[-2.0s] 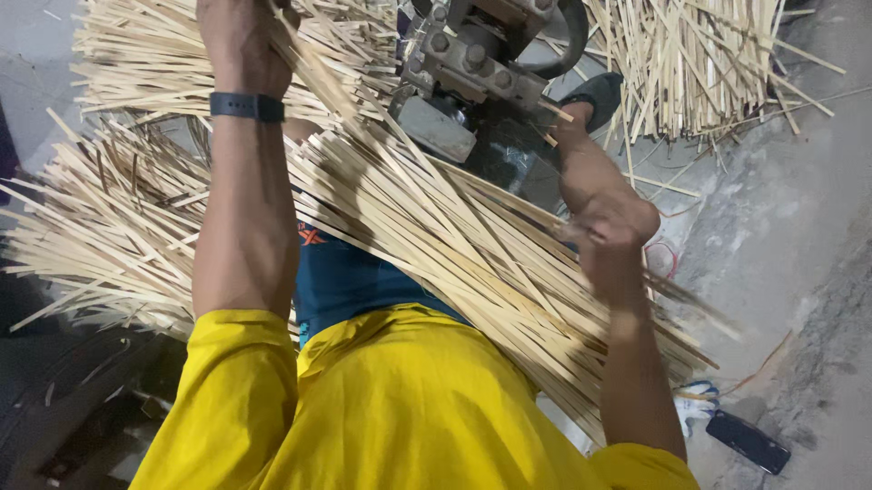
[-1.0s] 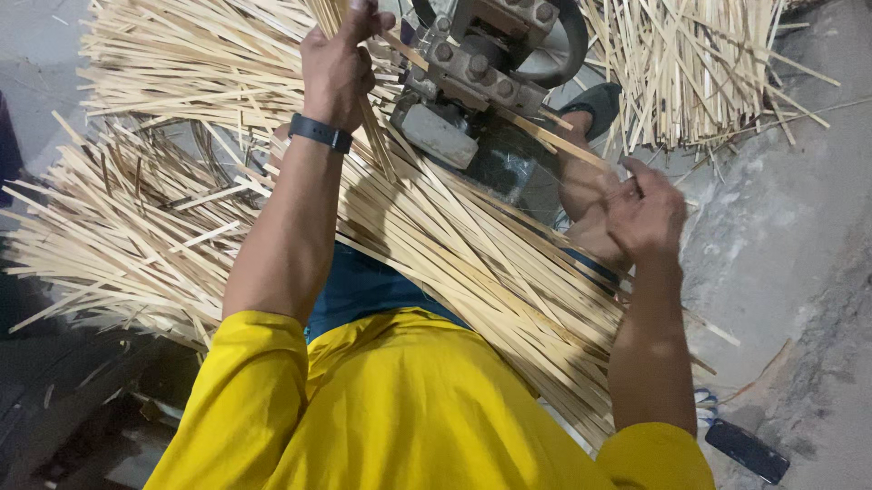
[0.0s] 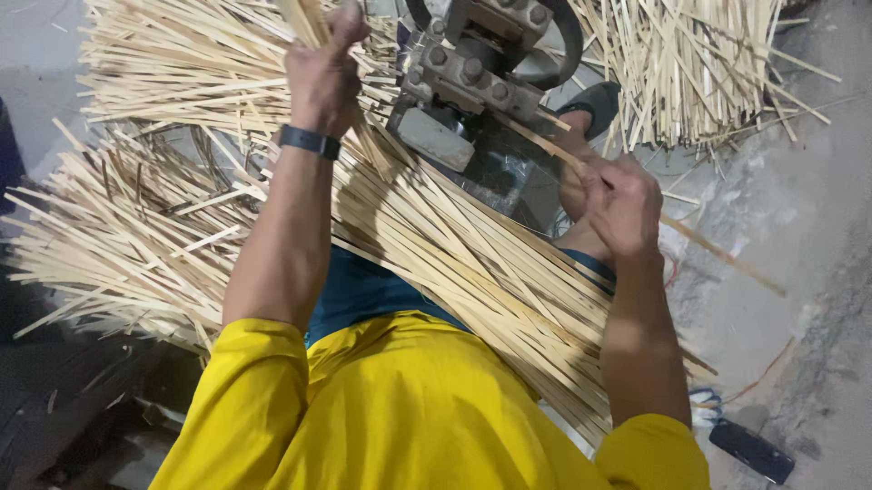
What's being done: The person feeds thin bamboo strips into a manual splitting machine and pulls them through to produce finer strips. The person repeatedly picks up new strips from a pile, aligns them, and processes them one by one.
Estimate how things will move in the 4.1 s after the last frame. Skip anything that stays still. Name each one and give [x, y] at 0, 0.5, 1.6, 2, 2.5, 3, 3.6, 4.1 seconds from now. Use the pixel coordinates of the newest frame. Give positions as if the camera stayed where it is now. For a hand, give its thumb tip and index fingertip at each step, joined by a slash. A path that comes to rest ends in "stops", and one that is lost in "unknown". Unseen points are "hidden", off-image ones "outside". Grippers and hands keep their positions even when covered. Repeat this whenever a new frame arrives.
bunch of split bamboo strips: [331, 68] [342, 73] [319, 52] [248, 41] [253, 40] [264, 49] [162, 47] [264, 76]
thin bamboo strip: [627, 197] [517, 113] hidden hidden hidden hidden hidden hidden
thin bamboo strip: hidden hidden hidden hidden hidden hidden [674, 237] [555, 146]
left hand: [348, 13]/[351, 22] [359, 15]/[363, 24] [357, 21]/[355, 29] outside/[270, 6] [287, 25]/[278, 45] [309, 64]/[288, 71] [175, 18]/[179, 24] outside/[256, 12]
right hand: [588, 169]/[599, 164] [711, 261]/[730, 239] [610, 230]/[627, 203] [635, 273]/[657, 243] [540, 270]/[546, 242] [620, 275]/[629, 265] [703, 261]/[713, 255] [516, 220]/[522, 208]

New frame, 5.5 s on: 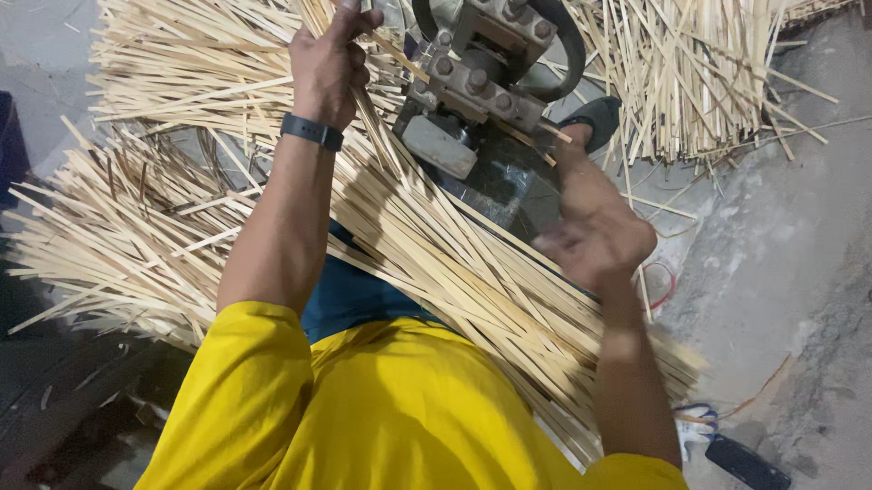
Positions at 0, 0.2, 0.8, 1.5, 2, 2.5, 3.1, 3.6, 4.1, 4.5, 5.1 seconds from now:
bunch of split bamboo strips: [343, 68] [331, 65] [306, 79] [334, 73] [349, 85] [342, 86] [334, 88] [349, 87] [334, 87] [352, 139] [117, 189]
thin bamboo strip: [409, 64] [370, 34] hidden hidden hidden hidden hidden hidden hidden hidden hidden
thin bamboo strip: hidden [553, 250] [625, 240] [681, 224] [516, 128] hidden hidden hidden hidden hidden hidden
thin bamboo strip: hidden hidden hidden hidden hidden [623, 256] [682, 240] [514, 124] hidden hidden hidden
pale bamboo strip: hidden hidden hidden hidden hidden hidden [582, 237] [583, 239] [651, 222] [596, 215] hidden
left hand: outside/[351, 18] [336, 1]/[341, 16] [277, 1]/[300, 21] [361, 23]/[354, 37] [366, 30]/[367, 44] [348, 28]/[353, 41] [356, 38]/[354, 40] [364, 29]/[372, 43] [342, 26]/[351, 42] [383, 84]/[408, 95] [104, 154]/[121, 180]
right hand: [547, 237]/[554, 229] [553, 239]/[552, 236] [646, 236]/[652, 243] [678, 210]/[678, 223] [516, 249]/[519, 240] [595, 241]/[599, 242] [644, 222]/[652, 218] [547, 228]/[557, 228] [679, 233]/[685, 229] [653, 215]/[671, 182] [509, 230]/[510, 216]

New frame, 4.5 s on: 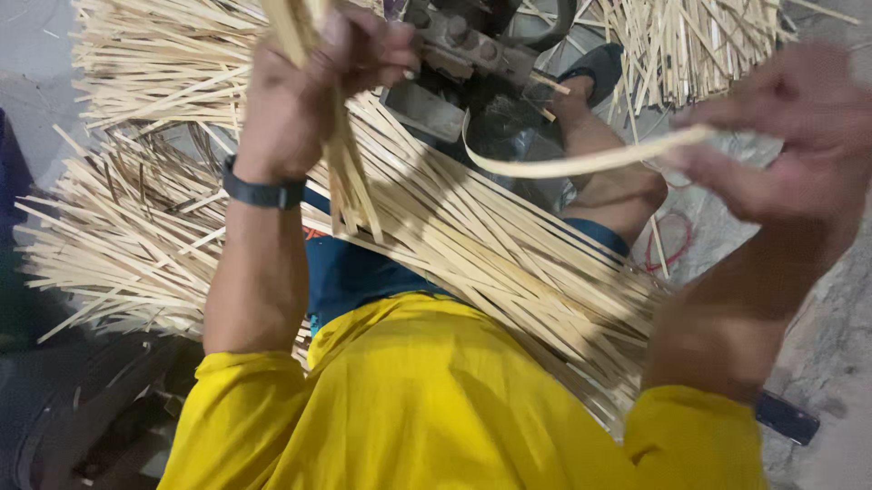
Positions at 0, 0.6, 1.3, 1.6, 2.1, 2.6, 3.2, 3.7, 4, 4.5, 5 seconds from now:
bunch of split bamboo strips: [324, 102] [101, 185] hidden hidden hidden hidden hidden hidden hidden hidden hidden
thin bamboo strip: hidden [543, 213] [677, 161] [528, 91] hidden hidden hidden hidden hidden hidden hidden
thin bamboo strip: hidden hidden hidden hidden [555, 231] [652, 226] [660, 143] [344, 20] [277, 6] hidden hidden
thin bamboo strip: hidden hidden hidden hidden hidden hidden hidden [560, 201] [670, 170] [533, 99] [333, 9]
left hand: [349, 34]/[381, 47] [82, 149]/[103, 175] [213, 197]/[141, 209] [199, 69]/[128, 43] outside/[301, 1] [309, 7]/[306, 13] [327, 10]/[340, 22] [342, 9]/[354, 3] outside outside outside
right hand: [663, 156]/[682, 116] [510, 193]/[511, 178] [659, 148]/[658, 150] [560, 157]/[565, 147] [535, 221]/[540, 219] [679, 229]/[672, 232] [592, 142]/[593, 123] [563, 204]/[566, 204] [687, 176]/[691, 176] [550, 142]/[559, 112] [528, 200]/[528, 189]

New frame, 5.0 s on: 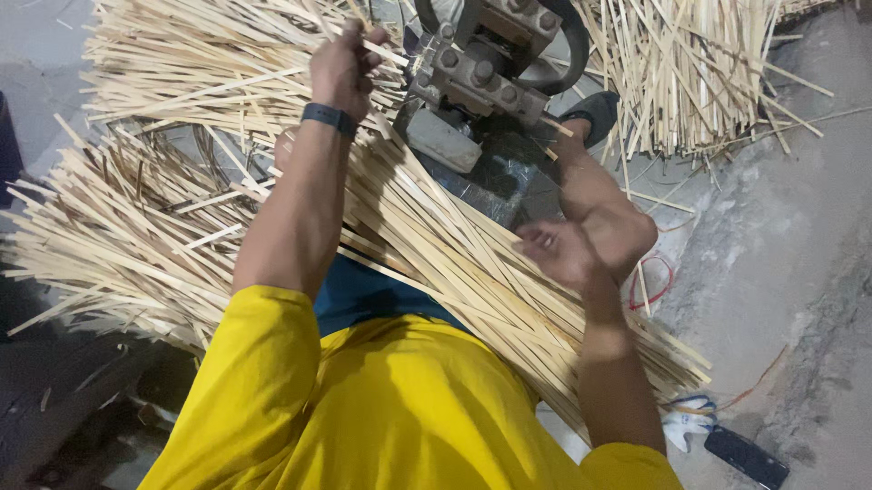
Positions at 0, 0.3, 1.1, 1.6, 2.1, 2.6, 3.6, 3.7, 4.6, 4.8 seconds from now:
thin bamboo strip: [361, 42] [299, 35] hidden hidden hidden hidden hidden hidden hidden hidden
pale bamboo strip: hidden [545, 249] [678, 217] [545, 144] [265, 23] [513, 77] [211, 64] [269, 76] [542, 144] [603, 155]
left hand: [348, 13]/[360, 23] outside/[296, 5] [323, 23]/[344, 39] [350, 29]/[356, 42] outside [333, 124]/[354, 128] outside [263, 53]/[272, 50] [372, 202]/[386, 178] [349, 200]/[363, 175]
right hand: [527, 234]/[528, 223] [531, 241]/[530, 236] [652, 201]/[657, 202] [577, 163]/[583, 159] [559, 209]/[572, 193] [622, 68]/[620, 60] [589, 160]/[604, 137] [567, 156]/[580, 129] [665, 144]/[698, 99] [710, 161]/[740, 135]

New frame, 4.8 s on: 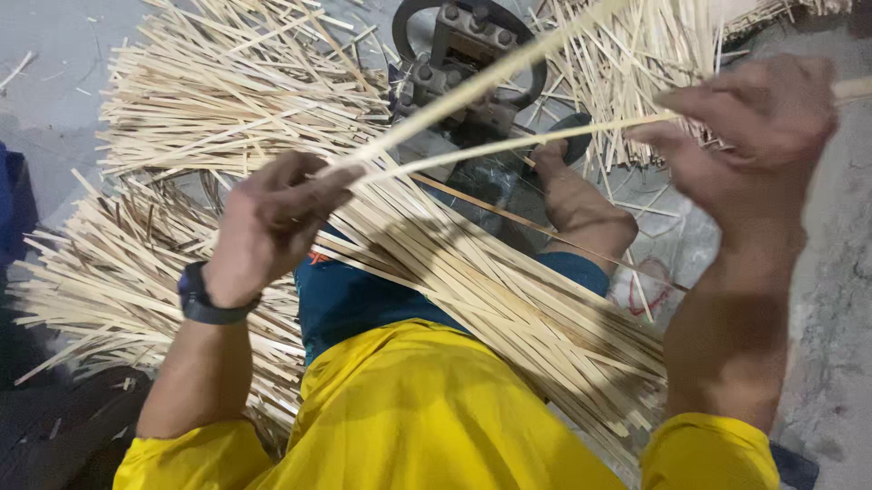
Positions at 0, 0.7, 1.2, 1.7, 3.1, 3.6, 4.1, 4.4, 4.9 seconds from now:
pale bamboo strip: [559, 135] [266, 138] [248, 125] [292, 128] [333, 108] [333, 100] [468, 107] [614, 111] [302, 103]
brown bamboo strip: [565, 241] [565, 241] [569, 235] [642, 202] hidden hidden hidden hidden hidden
wide pale bamboo strip: hidden hidden hidden hidden [628, 211] [612, 204] [609, 208] [672, 208] [783, 141]
left hand: [339, 198]/[350, 173] [258, 135]/[272, 149] [240, 116]/[254, 99] [291, 108]/[308, 104] [332, 66]/[347, 62] [381, 109]/[375, 101] [519, 173]/[508, 115] [567, 185]/[561, 159] [314, 78]/[321, 90]
right hand: [654, 135]/[676, 109] [707, 121]/[701, 101] [513, 214]/[514, 223] [594, 181]/[602, 180] [608, 195]/[610, 201] [627, 200]/[629, 206] [618, 216]/[627, 217] [700, 214]/[698, 218] [785, 190]/[770, 195]

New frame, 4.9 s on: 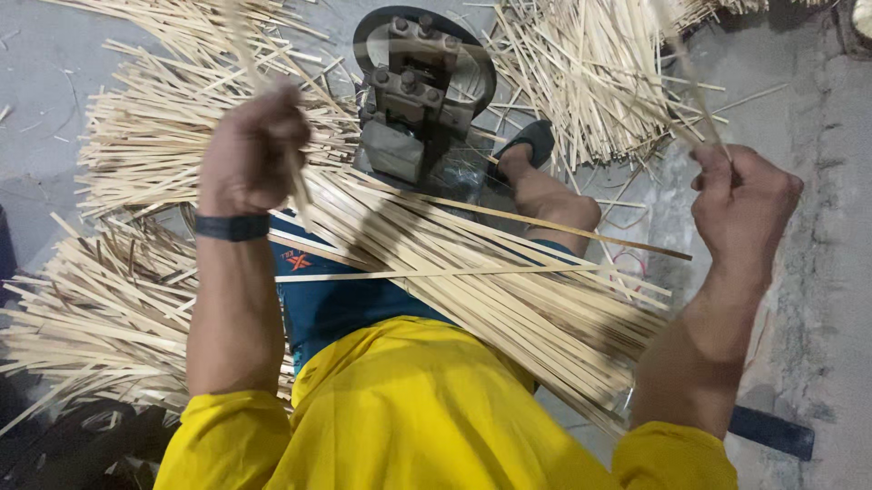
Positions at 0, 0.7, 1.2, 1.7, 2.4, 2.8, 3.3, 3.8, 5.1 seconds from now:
wide pale bamboo strip: [702, 109] [519, 144] [634, 85] hidden hidden hidden hidden hidden hidden
tan bamboo strip: [545, 223] [545, 223] [545, 223] [545, 223] [538, 167] [511, 118] [445, 122] hidden hidden
small bunch of split bamboo strips: hidden [432, 100] [271, 115] [174, 125] [218, 141] [261, 131] [285, 131] [285, 122] [304, 112]
pale bamboo strip: hidden hidden hidden hidden hidden hidden [512, 219] [611, 189] hidden
left hand: [279, 85]/[287, 96] [411, 116]/[403, 114] [284, 103]/[290, 122] [177, 94]/[182, 83] [209, 96]/[222, 107] [254, 96]/[274, 106] [276, 88]/[291, 94] [278, 84]/[299, 85] [326, 83]/[323, 91]
right hand: [711, 151]/[701, 159] [552, 144]/[555, 134] [640, 105]/[613, 132] [587, 156]/[605, 142] [577, 207]/[581, 209] [522, 174]/[530, 154] [491, 218]/[491, 215] [577, 181]/[587, 170] [514, 161]/[516, 153]

